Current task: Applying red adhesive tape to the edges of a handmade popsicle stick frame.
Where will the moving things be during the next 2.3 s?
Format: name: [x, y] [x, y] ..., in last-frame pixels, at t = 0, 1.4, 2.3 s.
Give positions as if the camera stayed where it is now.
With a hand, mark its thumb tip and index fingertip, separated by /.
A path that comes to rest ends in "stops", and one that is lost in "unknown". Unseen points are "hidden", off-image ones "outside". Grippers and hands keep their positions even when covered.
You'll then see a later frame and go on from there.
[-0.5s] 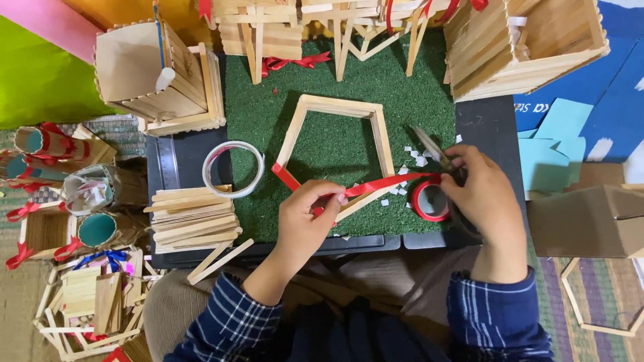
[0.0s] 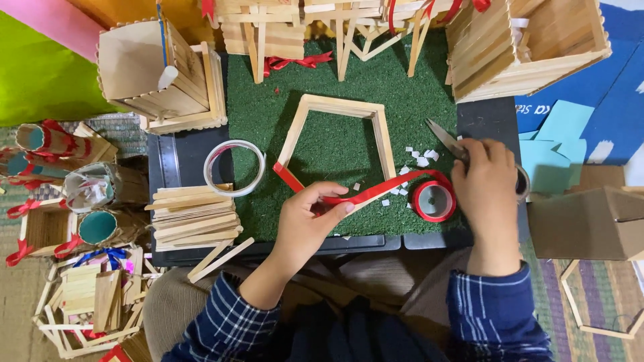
pentagon popsicle stick frame: [336, 156] [357, 153] [358, 154]
scissors with dark handles: [469, 159] [476, 171] [476, 171]
red adhesive tape: [374, 191] [357, 216] [336, 215]
left hand: [353, 207]/[347, 191] [340, 213]/[349, 209] [316, 215]/[317, 204]
right hand: [457, 163]/[462, 145] [376, 216]/[367, 213] [355, 208]/[346, 205]

